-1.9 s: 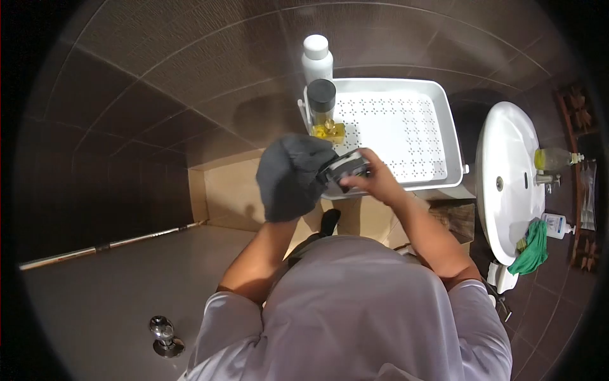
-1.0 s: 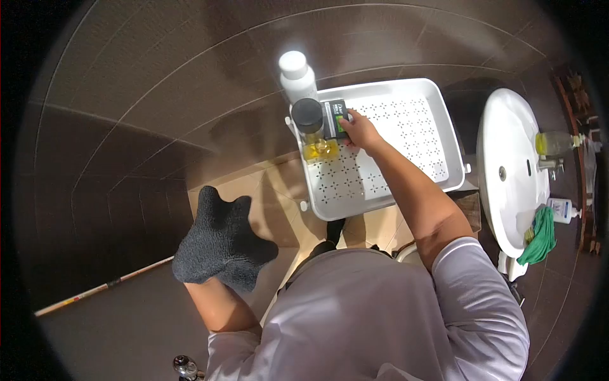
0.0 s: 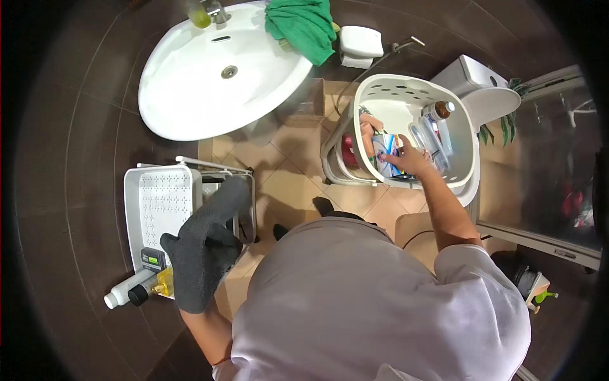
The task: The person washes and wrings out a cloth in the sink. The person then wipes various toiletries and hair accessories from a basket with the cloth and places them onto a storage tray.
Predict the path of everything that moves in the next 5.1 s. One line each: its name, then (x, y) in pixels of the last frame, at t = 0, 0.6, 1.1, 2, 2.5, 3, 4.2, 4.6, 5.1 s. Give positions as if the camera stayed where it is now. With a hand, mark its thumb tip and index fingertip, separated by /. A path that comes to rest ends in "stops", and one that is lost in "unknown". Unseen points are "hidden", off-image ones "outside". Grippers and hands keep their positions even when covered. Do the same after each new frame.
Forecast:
dark gray cloth: (207, 248) (263, 178) (199, 215) (164, 259) (176, 285) (185, 307) (162, 359) (164, 361) (161, 357)
dark gray Dove soap box: (152, 259) (152, 259) (152, 259) (152, 259) (152, 259) (152, 259) (152, 259) (158, 254) (186, 278)
blue, white and yellow soap box: (386, 154) (254, 137) (205, 201) (132, 278) (159, 303) (152, 276) (161, 311) stops
left hand: (201, 234)/(188, 218) (310, 153)/(291, 132) (202, 187)/(194, 182) (168, 229)/(141, 230) (172, 263)/(155, 267) (189, 287)/(172, 293) (148, 347)/(147, 351) stops
right hand: (382, 156)/(401, 133) (271, 132)/(271, 123) (233, 198)/(209, 164) (169, 211)/(163, 155) (185, 259)/(160, 241) (163, 246)/(158, 234) (158, 259)/(140, 253) (167, 253)/(142, 254) (195, 276)/(165, 278)

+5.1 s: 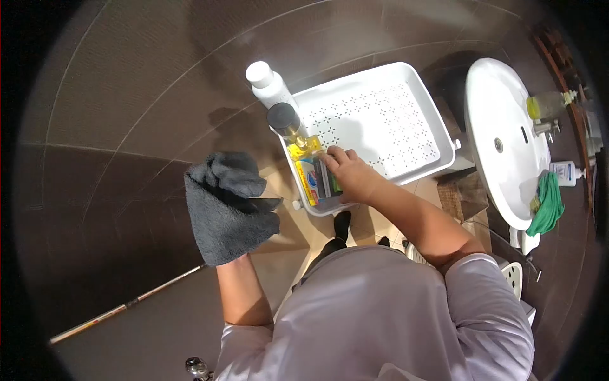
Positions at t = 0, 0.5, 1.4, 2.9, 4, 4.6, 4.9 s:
dark gray cloth: (227, 207) (236, 223) (457, 235) (477, 276) (477, 273) (508, 271) (515, 261)
dark gray Dove soap box: (328, 177) (315, 178) hidden hidden hidden (319, 179) (319, 179)
light green sanitary pad pack: (481, 300) (481, 300) (481, 300) (481, 300) (481, 300) (519, 285) (511, 281)
tan bandage roll: (500, 295) (500, 295) (500, 295) (475, 279) hidden hidden (496, 298)
tan bandage roll: (510, 293) (510, 293) (510, 293) (489, 274) (494, 291) (498, 303) (500, 309)
black hair tie: hidden hidden hidden (484, 287) hidden hidden (501, 302)
left hand: (243, 188)/(213, 171) (256, 197)/(222, 175) (471, 241)/(466, 197) (482, 280)/(489, 249) (476, 282)/(485, 254) (498, 284)/(520, 272) (518, 270)/(523, 265)
right hand: (346, 194)/(322, 152) (326, 200)/(323, 157) unknown

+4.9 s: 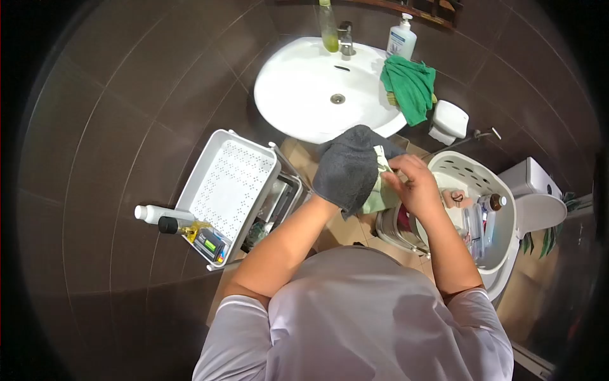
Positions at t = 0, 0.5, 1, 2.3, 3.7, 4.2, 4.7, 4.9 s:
dark gray cloth: (349, 169) (304, 181) (281, 178) (276, 176) (275, 185) (279, 191) (253, 209) (268, 204)
light green sanitary pad pack: (383, 183) (341, 167) (332, 202) (316, 158) (312, 161) (303, 147) (279, 164) (288, 153)
left hand: (368, 168)/(369, 159) (335, 172)/(330, 158) (314, 180)/(316, 168) (319, 187)/(312, 158) (303, 160)/(292, 138) (310, 178)/(306, 164) (306, 197)/(302, 149) (308, 182)/(294, 152)
right hand: (387, 175)/(390, 163) (355, 163)/(361, 139) (332, 177)/(329, 157) (312, 146)/(313, 151) (328, 111)/(327, 117) (334, 89)/(331, 89) (341, 88)/(328, 79) (316, 99)/(323, 77)

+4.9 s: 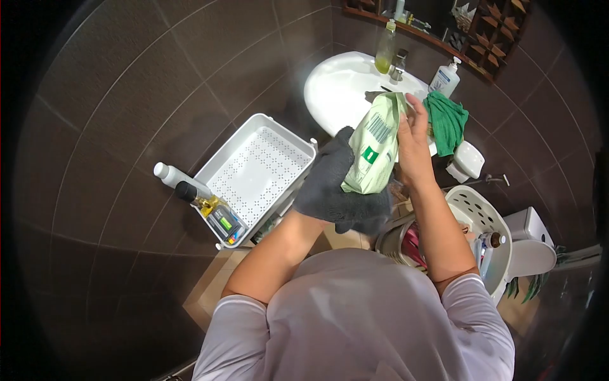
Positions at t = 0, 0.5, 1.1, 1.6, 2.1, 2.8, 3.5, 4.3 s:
dark gray cloth: (331, 189) (318, 172) (315, 161) (314, 164) (315, 184) (330, 173) (303, 179) (300, 175)
light green sanitary pad pack: (375, 146) (374, 146) (365, 157) (361, 162) (372, 148) (376, 173) (363, 175) (344, 163)
left hand: (374, 177)/(370, 148) (344, 154)/(338, 151) (346, 152)/(346, 139) (348, 149)/(346, 136) (345, 174)/(342, 149) (346, 168)/(349, 152) (338, 167)/(341, 139) (328, 164)/(329, 143)
right hand: (398, 110)/(402, 94) (406, 116)/(400, 112) (391, 126)/(382, 121) (382, 133)/(375, 128) (407, 109)/(397, 105) (385, 128)/(371, 124) (390, 126)/(374, 119) (351, 121)/(346, 112)

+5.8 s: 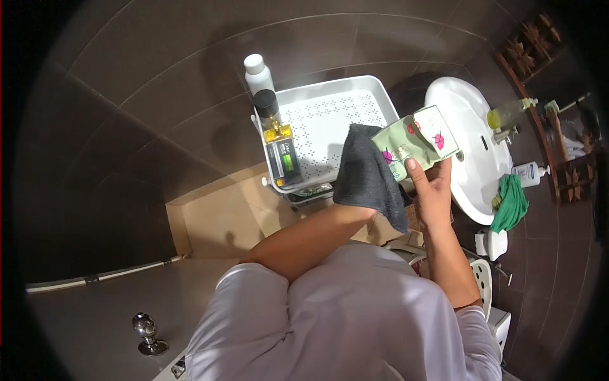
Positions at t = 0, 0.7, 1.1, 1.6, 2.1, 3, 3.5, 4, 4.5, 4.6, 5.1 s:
dark gray cloth: (368, 177) (206, 156) (205, 155) (208, 162) (211, 162) (218, 151) (252, 148) (374, 166) (425, 213) (425, 218) (453, 238)
light green sanitary pad pack: (415, 142) (296, 101) (295, 104) (297, 114) (292, 105) (292, 107) (290, 102) hidden hidden hidden (293, 103)
tan bandage roll: hidden hidden hidden hidden hidden hidden hidden (454, 288) (454, 288) (462, 288) (486, 277)
black hair tie: (465, 294) (465, 294) (465, 294) (465, 294) (465, 294) (465, 294) (465, 294) (465, 294) (458, 289) (464, 293) (485, 287)
left hand: (390, 176)/(395, 164) (243, 152)/(238, 131) (237, 152)/(232, 130) (242, 161)/(236, 137) (245, 160)/(231, 142) (249, 148)/(239, 136) (279, 152)/(268, 138) (373, 197)/(372, 180) (417, 240)/(420, 228) (418, 243)/(422, 232) (451, 254)/(457, 244)
right hand: (409, 159)/(434, 129) (303, 106)/(304, 85) (303, 108)/(306, 87) (311, 124)/(302, 86) (291, 83)/(304, 80) (297, 109)/(308, 86) (305, 107)/(319, 86) (477, 297)/(482, 295) (458, 297)/(466, 288) (460, 299)/(468, 290) (483, 292)/(489, 281)

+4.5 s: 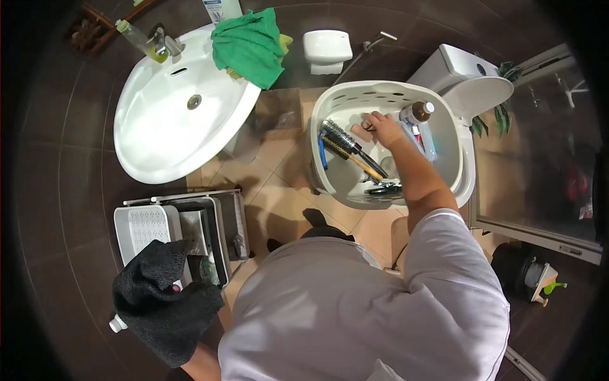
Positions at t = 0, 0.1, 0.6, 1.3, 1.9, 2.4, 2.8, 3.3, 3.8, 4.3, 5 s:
dark gray cloth: (166, 301) (168, 303) (188, 272) (190, 257) (186, 272) (174, 277) (176, 287) (162, 369) (171, 378) (170, 376) (163, 358)
tan bandage roll: (362, 132) (364, 124) (328, 121) (202, 229) (195, 245) (175, 247) (172, 254) (151, 272) (161, 291) (160, 290) (137, 288)
tan bandage roll: (372, 124) (377, 120) (360, 148) (257, 206) (203, 164) (183, 186) (175, 240) (148, 263) (159, 283) (157, 283) (135, 277)
black hair tie: (367, 125) (374, 121) (350, 120) (232, 174) (198, 159) (178, 206) (169, 238) (161, 268) (158, 283) (154, 277) (129, 276)
left hand: (200, 293)/(186, 292) (203, 292)/(189, 291) (217, 258)/(203, 253) (204, 239)/(189, 219) (203, 252)/(177, 245) (181, 256)/(168, 256) (176, 268)/(164, 264) (149, 355)/(140, 355) (165, 375)/(162, 375) (164, 377)/(163, 374) (152, 334)/(127, 327)
right hand: (377, 130)/(369, 113) (380, 129)/(372, 113) (349, 136)/(341, 113) (232, 205)/(214, 179) (190, 168)/(193, 155) (165, 197)/(171, 169) (180, 274)/(154, 232) (143, 281)/(141, 266) (160, 300)/(153, 281) (156, 291)/(151, 280) (141, 298)/(125, 278)

